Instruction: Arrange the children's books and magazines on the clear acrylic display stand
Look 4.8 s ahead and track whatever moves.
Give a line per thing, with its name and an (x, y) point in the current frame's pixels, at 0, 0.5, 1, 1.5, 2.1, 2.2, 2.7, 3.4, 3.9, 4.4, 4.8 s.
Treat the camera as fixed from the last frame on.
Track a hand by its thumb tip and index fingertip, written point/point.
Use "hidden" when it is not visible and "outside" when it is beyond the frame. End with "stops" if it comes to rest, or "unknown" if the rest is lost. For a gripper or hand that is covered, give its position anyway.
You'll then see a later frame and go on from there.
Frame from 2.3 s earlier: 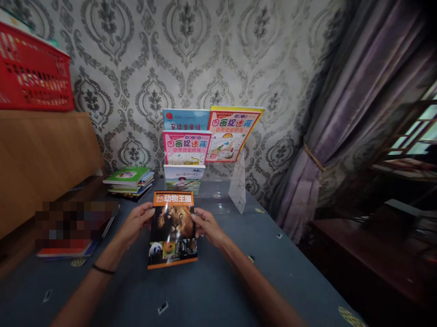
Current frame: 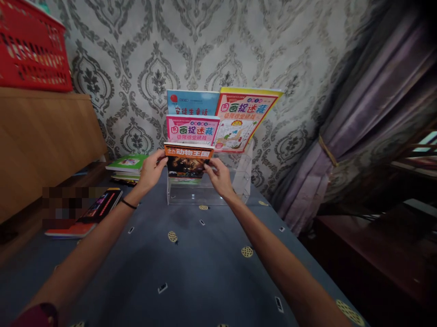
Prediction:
left hand: (167, 159)/(171, 154) (174, 163)/(174, 163) (171, 164)/(169, 162) (171, 164)/(170, 164) (171, 164)/(171, 162) (172, 164)/(171, 163) (172, 166)/(171, 166) (169, 166)/(171, 167) (158, 182)/(163, 178) (157, 208)/(164, 204) (158, 210)/(166, 207)
right hand: (204, 164)/(202, 161) (208, 169)/(206, 166) (204, 171)/(202, 166) (204, 170)/(201, 165) (205, 171)/(201, 167) (205, 171)/(201, 168) (205, 173)/(201, 170) (204, 174)/(201, 171) (205, 178)/(204, 172) (182, 217)/(179, 215) (179, 217)/(178, 217)

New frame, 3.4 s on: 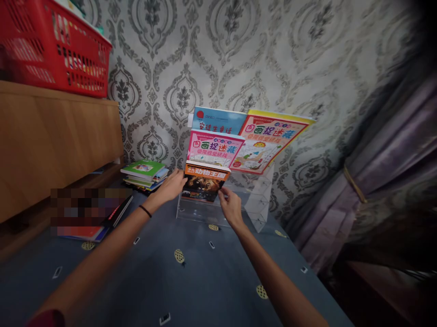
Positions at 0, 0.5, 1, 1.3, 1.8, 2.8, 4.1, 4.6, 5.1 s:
red folk culture book with black back cover: hidden hidden hidden hidden hidden hidden (100, 195) (99, 212) (165, 268)
left hand: (185, 178)/(186, 179) (171, 193)/(176, 189) (165, 220)/(173, 217) (166, 222)/(174, 221) (166, 221)/(174, 220) (168, 220)/(173, 220) (125, 204)/(126, 197) (139, 217)/(141, 204) (204, 297)/(210, 272)
right hand: (219, 191)/(215, 188) (220, 196)/(219, 189) (192, 235)/(188, 232) (189, 234)/(187, 234) (190, 234)/(188, 235) (196, 236)/(191, 237) (193, 234)/(193, 237) (190, 238)/(188, 239) (196, 233)/(187, 236)

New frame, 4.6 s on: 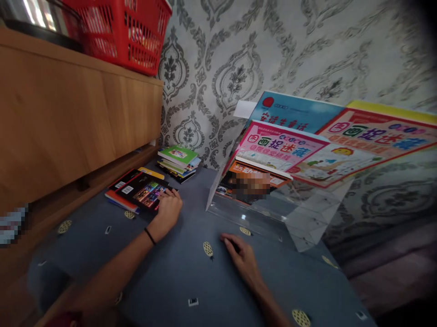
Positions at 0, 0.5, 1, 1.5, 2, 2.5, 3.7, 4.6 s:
red folk culture book with black back cover: (146, 193) (199, 254) (206, 269) (205, 263) (203, 263) (201, 258) (203, 262) (239, 259)
left hand: (173, 202)/(175, 190) (235, 301)/(242, 278) (196, 228)/(203, 225) (185, 222)/(197, 216) (193, 226)/(201, 221) (185, 228)/(194, 222) (192, 297)/(206, 263) (222, 252)/(209, 259)
right hand: (224, 238)/(219, 236) (235, 236)/(219, 233) (225, 242)/(216, 237) (187, 252)/(191, 228) (212, 265)/(217, 242) (211, 264)/(216, 242) outside/(212, 291) (247, 273)/(247, 253)

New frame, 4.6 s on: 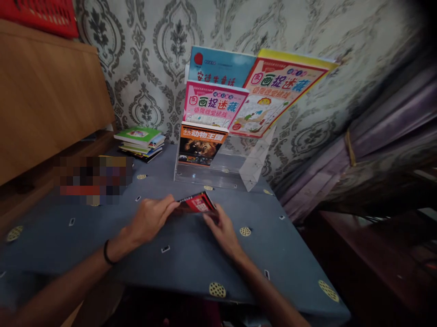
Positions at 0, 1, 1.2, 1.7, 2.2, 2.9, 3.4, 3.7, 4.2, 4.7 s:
red folk culture book with black back cover: (195, 205) (178, 226) (178, 225) (178, 224) (178, 224) (178, 223) (177, 223) (178, 228) (178, 215) (173, 214)
left hand: (175, 202)/(170, 212) (156, 205)/(162, 198) (158, 205)/(162, 198) (158, 203)/(164, 198) (178, 198)/(184, 200) (177, 197)/(183, 200) (177, 197)/(184, 198) (173, 197)/(178, 195) (175, 191)/(177, 192) (171, 183)/(169, 191)
right hand: (203, 214)/(204, 201) (160, 211)/(158, 210) (163, 208)/(160, 202) (192, 201)/(188, 200) (193, 205)/(188, 201) (163, 272)/(150, 263) (190, 234)/(183, 230) (181, 215)/(179, 207) (180, 215)/(177, 204) (181, 217)/(183, 197)

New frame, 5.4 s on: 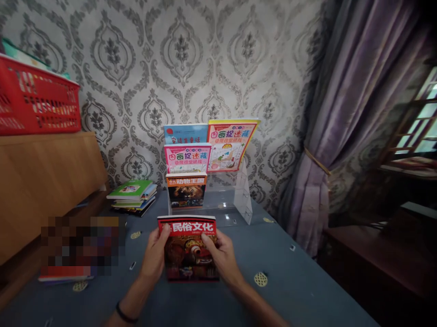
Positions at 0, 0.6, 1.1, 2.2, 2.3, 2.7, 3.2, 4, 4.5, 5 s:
red folk culture book with black back cover: (190, 248) (187, 250) (188, 247) (187, 258) (185, 257) (182, 273) (184, 278) (187, 278) stops
left hand: (167, 221)/(171, 222) (174, 243)/(176, 244) (164, 235)/(175, 236) (176, 241)/(178, 240) (176, 242)/(177, 240) (176, 254)/(169, 234) (182, 261)/(178, 245) (175, 259)/(177, 255) stops
right hand: (201, 233)/(196, 231) (203, 249)/(192, 248) (205, 247)/(193, 248) (204, 237)/(188, 247) (202, 238)/(189, 248) (199, 242)/(200, 246) (200, 242)/(200, 249) (184, 267)/(173, 258) (201, 253)/(196, 251) (199, 308)/(194, 279)

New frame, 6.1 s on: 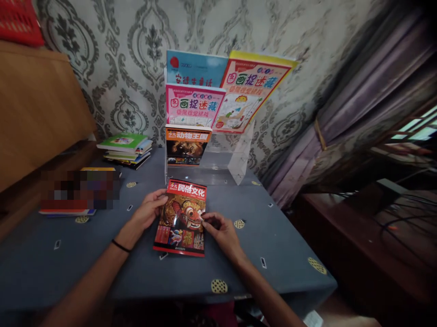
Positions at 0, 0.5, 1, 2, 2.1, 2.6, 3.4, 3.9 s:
red folk culture book with black back cover: (182, 217) (178, 191) (184, 148) (191, 138) (192, 138) (192, 140) (196, 136) (196, 136)
left hand: (172, 199)/(172, 193) (166, 176)/(162, 172) (164, 146)/(162, 139) (169, 140)/(170, 134) (169, 140)/(170, 133) (170, 142)/(171, 137) (173, 137)/(175, 132) (174, 138)/(176, 131)
right hand: (201, 222)/(201, 220) (195, 190)/(197, 191) (204, 159)/(202, 158) (208, 148)/(207, 147) (208, 148)/(206, 147) (209, 149)/(206, 148) (206, 150)/(205, 147) (210, 148)/(209, 145)

